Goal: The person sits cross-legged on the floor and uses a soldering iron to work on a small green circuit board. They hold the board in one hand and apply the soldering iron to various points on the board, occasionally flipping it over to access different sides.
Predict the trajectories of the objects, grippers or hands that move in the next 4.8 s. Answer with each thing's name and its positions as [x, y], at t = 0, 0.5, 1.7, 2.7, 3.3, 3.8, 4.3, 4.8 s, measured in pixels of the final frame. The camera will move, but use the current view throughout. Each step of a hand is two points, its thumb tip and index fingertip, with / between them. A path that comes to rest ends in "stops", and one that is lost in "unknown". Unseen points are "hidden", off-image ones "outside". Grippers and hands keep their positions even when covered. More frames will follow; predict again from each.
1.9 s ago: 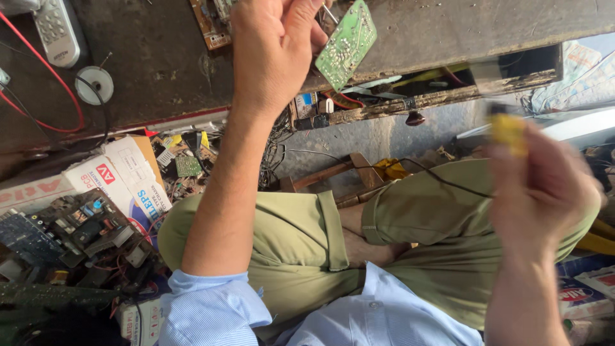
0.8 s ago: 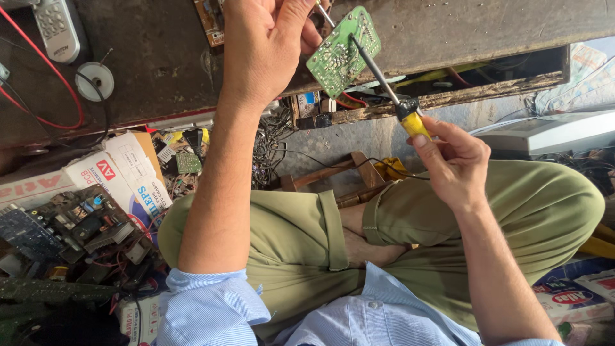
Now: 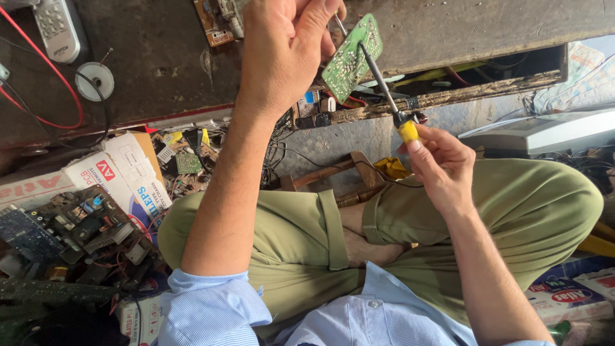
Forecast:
yellow-handled soldering iron: [403, 121] [516, 119] [450, 100] [403, 117] [516, 103] [403, 147] [389, 145] [389, 145]
small green circuit board: [352, 58] [344, 53] [342, 51] [353, 55] [344, 52] [337, 67] [339, 77] [341, 78]
thin yellow-grip screwdriver: [336, 17] [322, 8] [319, 11] [335, 20] outside [281, 60] [295, 86] [303, 94]
left hand: outside/[340, 2] outside outside outside/[331, 10] outside/[308, 14] [293, 62]/[280, 51] [302, 85]/[286, 75] [308, 90]/[292, 81]
right hand: [414, 144]/[413, 126] [497, 152]/[512, 133] [472, 127]/[484, 109] [416, 143]/[416, 126] [512, 137]/[524, 118] [424, 175]/[429, 154] [405, 175]/[412, 152] [403, 173]/[409, 151]

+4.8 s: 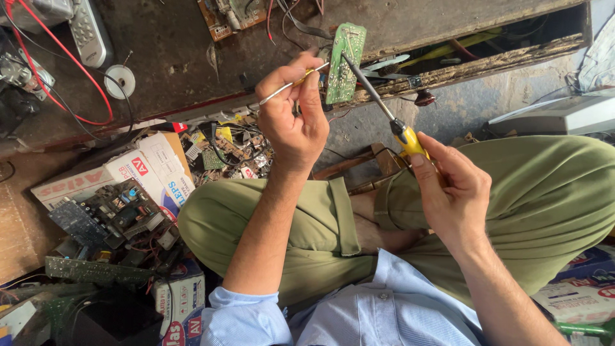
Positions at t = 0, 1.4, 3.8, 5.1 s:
yellow-handled soldering iron: [401, 130] [587, 106] [413, 56] hidden
small green circuit board: [345, 63] [331, 50] [355, 71] [364, 1]
thin yellow-grip screwdriver: [301, 79] [266, 43] [132, 40] [132, 40]
left hand: [313, 78]/[297, 71] [282, 45]/[268, 36] outside [347, 6]/outside
right hand: [417, 157]/[422, 135] [537, 131]/[537, 112] [339, 106]/[389, 59] outside/[601, 2]

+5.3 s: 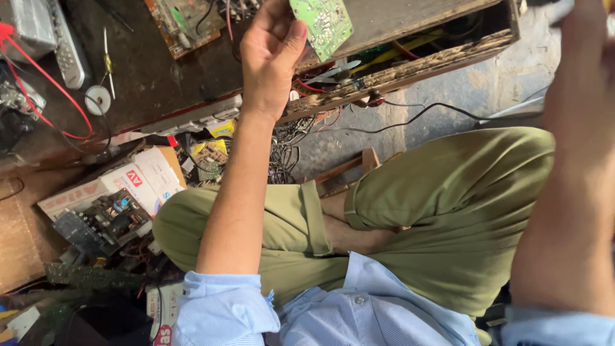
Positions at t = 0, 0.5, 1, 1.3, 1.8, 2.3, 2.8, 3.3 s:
yellow-handled soldering iron: hidden [408, 89] [383, 104] [380, 101] [378, 102] [397, 93] [461, 73] [397, 91]
left hand: [304, 24]/outside [288, 24]/[282, 3] [293, 26]/outside [293, 28]/outside [296, 26]/outside [300, 16]/[302, 5] [303, 7]/[304, 16] [298, 3]/[307, 17]
right hand: [558, 30]/[544, 28] [414, 115]/[428, 96] [397, 125]/[404, 107] [392, 122]/[400, 103] [392, 123]/[394, 107] [416, 119]/[423, 101] [471, 108]/[484, 87] [412, 115]/[417, 98]

